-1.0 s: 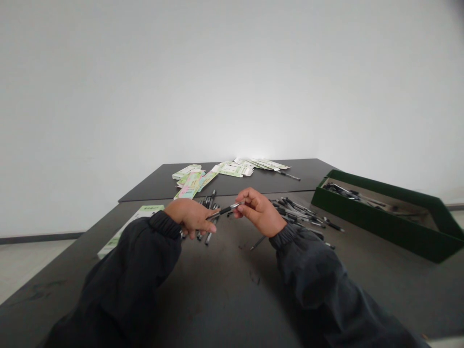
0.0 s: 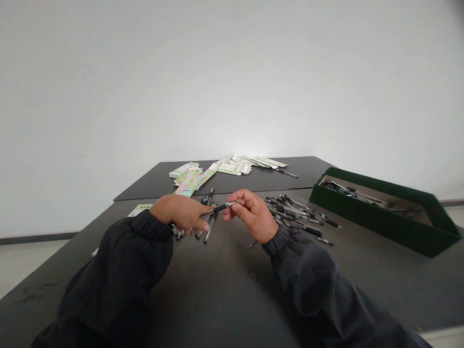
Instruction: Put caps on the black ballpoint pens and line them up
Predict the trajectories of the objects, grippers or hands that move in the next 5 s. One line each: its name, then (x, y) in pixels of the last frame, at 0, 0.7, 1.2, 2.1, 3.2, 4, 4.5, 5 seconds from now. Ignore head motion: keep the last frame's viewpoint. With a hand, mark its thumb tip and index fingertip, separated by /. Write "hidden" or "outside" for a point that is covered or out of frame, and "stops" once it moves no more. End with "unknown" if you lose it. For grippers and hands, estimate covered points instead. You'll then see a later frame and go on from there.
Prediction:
black ballpoint pen: (215, 210) (217, 201) (215, 203) (216, 207) (218, 207) stops
clear plastic pen cap: (233, 203) (235, 192) (234, 193) (233, 198) (235, 200) stops
black pen cap clip: hidden hidden (241, 197) (234, 200) (235, 201) stops
left hand: (207, 231)/(213, 223) (215, 223)/(217, 219) (213, 227)/(218, 217) (211, 227)/(216, 221) (213, 230)/(215, 229) (212, 231)/(208, 236) (210, 230)/(207, 234) (216, 235)/(214, 237)
right hand: (231, 207)/(230, 198) (232, 211)/(227, 214) (240, 192)/(241, 195) (237, 193)/(239, 196) (245, 199)/(231, 194) (243, 197)/(219, 204) (244, 196)/(223, 204) (252, 199)/(219, 198)

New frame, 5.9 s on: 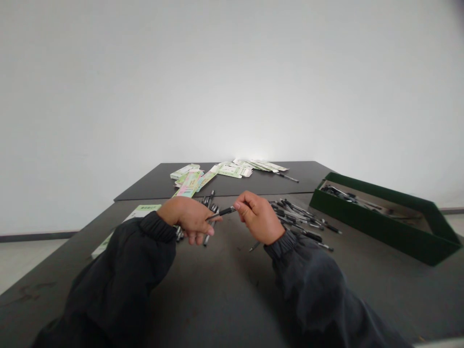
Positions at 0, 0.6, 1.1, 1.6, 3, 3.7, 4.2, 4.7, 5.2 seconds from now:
clear plastic pen cap: (236, 207) (243, 204) (261, 195) (243, 209) (243, 205) (245, 204) (245, 209) (238, 212) (233, 215)
black pen cap clip: hidden hidden (259, 199) (243, 212) (243, 206) (245, 205) (245, 211) (238, 214) (233, 218)
left hand: (214, 234)/(219, 221) (222, 236)/(226, 220) (210, 238)/(217, 224) (211, 239)/(218, 227) (208, 240)/(208, 241) stops
right hand: (235, 204)/(238, 211) (242, 201)/(244, 206) (262, 193)/(262, 199) (245, 207)/(242, 208) (249, 203)/(242, 202) (251, 200)/(245, 202) (247, 207)/(246, 207) (242, 208)/(242, 209) (233, 214)/(234, 212)

